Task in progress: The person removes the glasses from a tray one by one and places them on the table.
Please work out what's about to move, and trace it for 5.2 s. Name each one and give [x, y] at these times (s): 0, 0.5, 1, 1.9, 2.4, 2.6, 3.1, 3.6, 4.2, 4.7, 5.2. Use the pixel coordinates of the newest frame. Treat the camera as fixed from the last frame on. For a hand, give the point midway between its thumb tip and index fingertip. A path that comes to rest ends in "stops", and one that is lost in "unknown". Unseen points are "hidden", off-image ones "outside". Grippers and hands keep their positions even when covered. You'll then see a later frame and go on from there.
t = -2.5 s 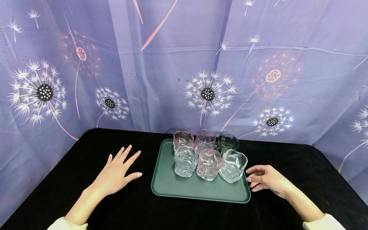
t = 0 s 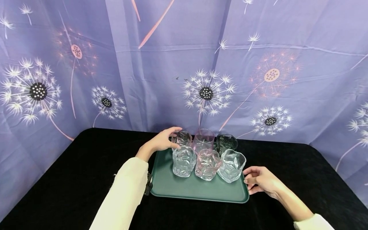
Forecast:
pink textured glass: [182, 141] [180, 141] [171, 143] [129, 130] [116, 136] stops
left hand: [183, 138] [181, 138] [172, 138] [128, 126] [114, 132] [113, 133] [112, 132] [112, 130] [110, 125] [129, 121] [162, 139]

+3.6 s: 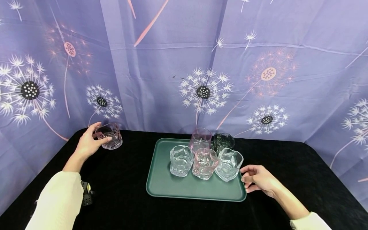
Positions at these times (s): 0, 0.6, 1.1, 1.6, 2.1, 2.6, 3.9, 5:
clear bluish textured glass: [181, 161] [181, 161] [181, 161] [181, 161] [181, 161] [182, 161] [178, 160] [139, 137]
left hand: [107, 130] [105, 124] [125, 121] [159, 138] [183, 153] [187, 156] [183, 154] [142, 131]

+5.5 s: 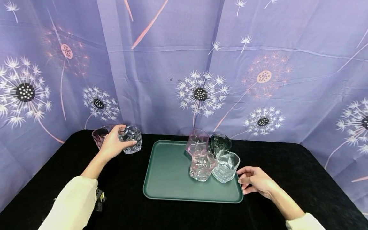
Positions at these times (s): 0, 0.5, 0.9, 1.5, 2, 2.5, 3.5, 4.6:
left hand: [132, 134] [132, 133] [132, 133] [130, 131] [130, 132] [133, 131] [151, 132] [189, 135]

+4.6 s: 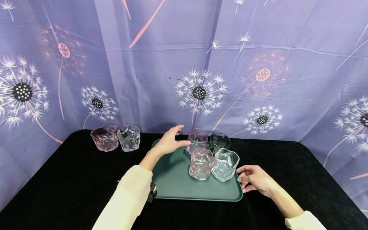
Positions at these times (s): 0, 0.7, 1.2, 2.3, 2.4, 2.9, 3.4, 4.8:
purple glass: [197, 141] [197, 141] [197, 141] [186, 141] [184, 141] [163, 144] [139, 149] [90, 154]
left hand: [189, 134] [200, 134] [201, 135] [190, 135] [187, 134] [166, 138] [141, 142] [89, 146]

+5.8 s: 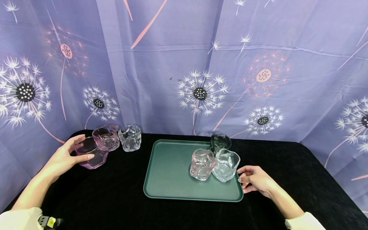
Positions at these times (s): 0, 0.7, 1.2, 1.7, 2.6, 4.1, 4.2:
left hand: [91, 145] [91, 138] [108, 135] [136, 138] [185, 148] [209, 158] [208, 158]

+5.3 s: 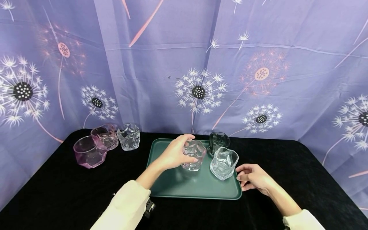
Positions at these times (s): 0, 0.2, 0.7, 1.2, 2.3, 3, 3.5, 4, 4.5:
pale pink textured glass: [193, 155] [188, 152] [160, 148] [130, 154] [119, 155] stops
left hand: [197, 148] [192, 145] [163, 141] [132, 146] [119, 147] [119, 146] [119, 146] [120, 142] [125, 140]

